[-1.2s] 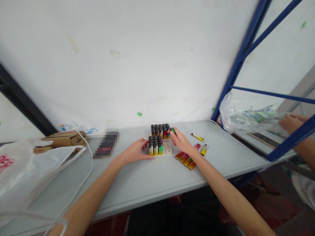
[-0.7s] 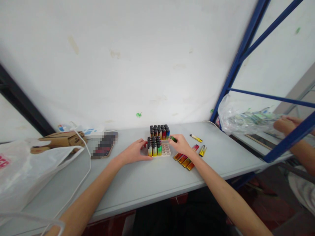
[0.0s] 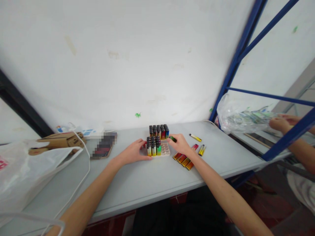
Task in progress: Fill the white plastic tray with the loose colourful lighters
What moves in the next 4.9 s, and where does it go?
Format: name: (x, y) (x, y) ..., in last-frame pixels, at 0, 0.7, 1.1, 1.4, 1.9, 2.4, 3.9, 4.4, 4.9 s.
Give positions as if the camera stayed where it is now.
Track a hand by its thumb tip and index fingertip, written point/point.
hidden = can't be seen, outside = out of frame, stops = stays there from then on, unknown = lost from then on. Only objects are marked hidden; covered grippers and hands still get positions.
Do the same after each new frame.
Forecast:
green and gold lighter: (173, 139) (172, 136) (168, 140) (164, 139) stops
silver and gold lighter: (195, 138) (195, 138) (195, 138) (195, 138) (195, 138) (195, 138) (172, 133) (174, 137) (174, 136)
right hand: (168, 139)/(173, 144) (166, 136)/(169, 140) (165, 137)/(169, 143) (165, 138)/(167, 141) (163, 140)/(164, 141) (160, 141)/(162, 141) (169, 135)/(168, 134) (168, 136)/(175, 142) (170, 137)/(173, 141)

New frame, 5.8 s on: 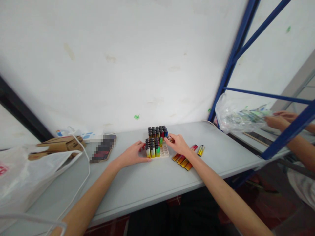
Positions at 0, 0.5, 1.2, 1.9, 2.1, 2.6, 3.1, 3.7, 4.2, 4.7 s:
silver and gold lighter: (170, 139) (171, 138) (170, 138) (164, 143) stops
silver and gold lighter: (201, 151) (201, 151) (201, 151) (201, 151) (201, 151) (201, 151) (201, 151) (197, 146) (194, 143) (195, 139)
pink and gold lighter: (181, 159) (181, 159) (181, 159) (181, 159) (181, 159) (181, 159) (178, 157) (176, 149) stops
green and gold lighter: (185, 163) (185, 163) (185, 163) (185, 163) (185, 163) (185, 163) (182, 161) (180, 151) stops
red and gold lighter: (177, 157) (177, 157) (177, 157) (177, 157) (177, 157) (177, 157) (175, 154) (173, 147) stops
red and gold lighter: (189, 167) (189, 167) (189, 167) (189, 167) (189, 167) (189, 167) (185, 164) (183, 155) stops
right hand: (165, 139)/(170, 144) (168, 141)/(168, 142) (164, 138)/(168, 142) (163, 142)/(165, 144) (163, 143)/(163, 144) (170, 138)/(173, 143) (178, 157)/(175, 148) (188, 136)/(182, 133) (197, 137)/(197, 138) (192, 138)/(195, 135)

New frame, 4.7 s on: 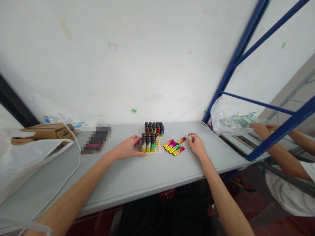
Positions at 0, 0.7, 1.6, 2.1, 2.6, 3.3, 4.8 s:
silver and gold lighter: (190, 138) (166, 126) (166, 135) (166, 138) (165, 135) (160, 141) (158, 142)
right hand: (187, 137)/(189, 135) (164, 124)/(165, 132) (159, 134)/(166, 140) (160, 139)/(165, 143) (159, 134)/(162, 139) (159, 137)/(163, 144) (169, 153)/(174, 139)

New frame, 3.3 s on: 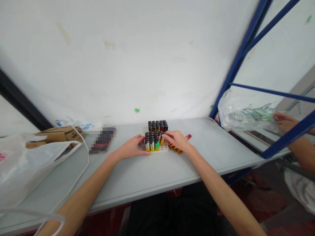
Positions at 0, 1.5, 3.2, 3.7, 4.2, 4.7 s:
pink and gold lighter: hidden (176, 144) hidden (174, 134) stops
right hand: (163, 136)/(167, 142) (174, 150)/(179, 137) unknown

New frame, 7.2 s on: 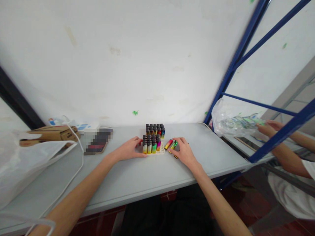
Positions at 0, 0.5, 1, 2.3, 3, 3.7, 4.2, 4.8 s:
green and gold lighter: (173, 146) (179, 128) hidden (170, 140) (169, 140) (162, 146) stops
right hand: (170, 148)/(172, 140) (176, 125)/(176, 123) unknown

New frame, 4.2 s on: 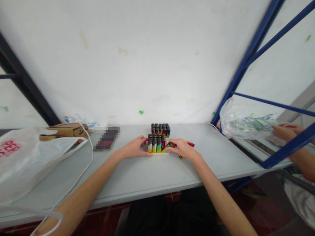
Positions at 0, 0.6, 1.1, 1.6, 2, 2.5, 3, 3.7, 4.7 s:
red and gold lighter: (190, 144) (190, 144) (190, 144) (189, 138) (186, 137) (182, 136) (177, 135) (176, 137) (170, 139)
left hand: (152, 156)/(149, 146) (151, 155)/(148, 147) (152, 155)/(148, 146) (152, 155)/(148, 146) (151, 155)/(148, 146) (151, 155)/(145, 148) (147, 156)/(143, 147) (148, 156)/(147, 143) (148, 156)/(147, 144)
right hand: (166, 149)/(167, 148) (163, 150)/(169, 150) (191, 136)/(192, 136) (185, 139)/(187, 139) (181, 134)/(183, 138) unknown

